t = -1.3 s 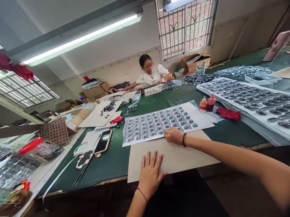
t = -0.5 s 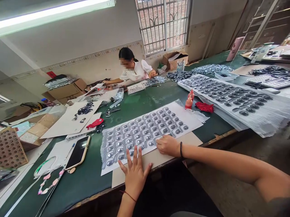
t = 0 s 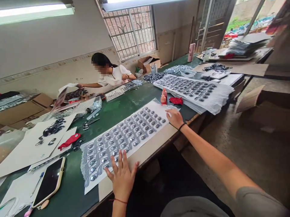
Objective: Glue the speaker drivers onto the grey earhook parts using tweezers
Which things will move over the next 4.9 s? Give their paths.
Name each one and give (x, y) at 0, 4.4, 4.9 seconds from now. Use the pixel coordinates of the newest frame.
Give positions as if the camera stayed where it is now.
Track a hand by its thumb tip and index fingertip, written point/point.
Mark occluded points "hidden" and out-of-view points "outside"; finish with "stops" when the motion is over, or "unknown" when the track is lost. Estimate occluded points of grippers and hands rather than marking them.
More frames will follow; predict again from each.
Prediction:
orange glue bottle: (164, 99) (168, 95) (163, 100)
right hand: (164, 113)/(165, 111) (166, 95)/(168, 95) (162, 100)/(166, 98)

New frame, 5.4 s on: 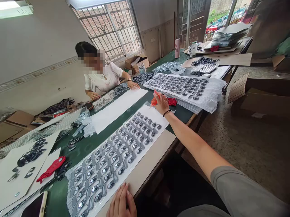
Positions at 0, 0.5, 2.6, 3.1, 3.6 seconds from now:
orange glue bottle: (155, 101) (158, 98) (165, 100) hidden hidden
dark red glue bottle: (156, 96) (156, 96) (156, 96) (156, 97) (147, 138)
red-stained nozzle cap: (156, 92) (156, 92) (156, 92) (155, 92) (146, 129)
right hand: (156, 103)/(154, 95) (153, 101)/(159, 92) (164, 94)/(166, 93) (155, 92)/(158, 91) (144, 133)/(147, 132)

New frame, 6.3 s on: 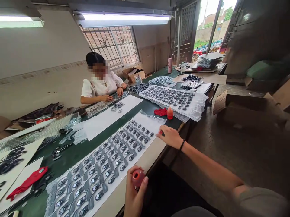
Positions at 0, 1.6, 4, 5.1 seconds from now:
dark red glue bottle: (138, 178) (140, 170) stops
red-stained nozzle cap: (161, 133) (167, 133) stops
pale pointed nozzle cap: (170, 108) (153, 215) hidden (156, 209)
left hand: (146, 175)/(140, 169) (160, 211)/(157, 216) unknown
right hand: (157, 134)/(161, 135) outside unknown

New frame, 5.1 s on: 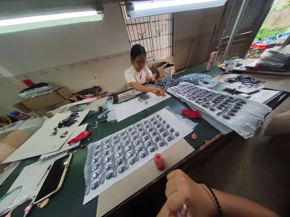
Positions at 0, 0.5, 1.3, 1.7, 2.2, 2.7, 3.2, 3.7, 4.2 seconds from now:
orange glue bottle: hidden hidden (138, 173) (140, 161) (143, 160) stops
pale pointed nozzle cap: (183, 210) (205, 215) (188, 146) stops
right hand: (170, 216)/(185, 207) outside/(200, 211) (178, 142)/(186, 152) stops

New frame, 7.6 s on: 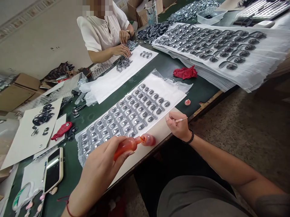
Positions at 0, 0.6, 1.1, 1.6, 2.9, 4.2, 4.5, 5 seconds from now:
orange glue bottle: (125, 147) (124, 146) (124, 146) (125, 146) (128, 148) (127, 151) (126, 155) (114, 151)
pale pointed nozzle cap: (179, 121) (179, 120) (179, 120) (179, 120) (178, 121) (157, 145) (157, 144) (157, 147)
left hand: (131, 151)/(127, 143) (130, 151)/(126, 143) (130, 150)/(127, 143) (129, 151)/(125, 144) (135, 153)/(129, 141) (133, 155)/(127, 143) (131, 159)/(128, 147) (106, 162)/(113, 138)
right hand: (167, 117)/(176, 125) (167, 117)/(176, 125) (167, 117)/(176, 125) (167, 117)/(176, 125) (165, 118)/(175, 125) (148, 146)/(143, 132) stops

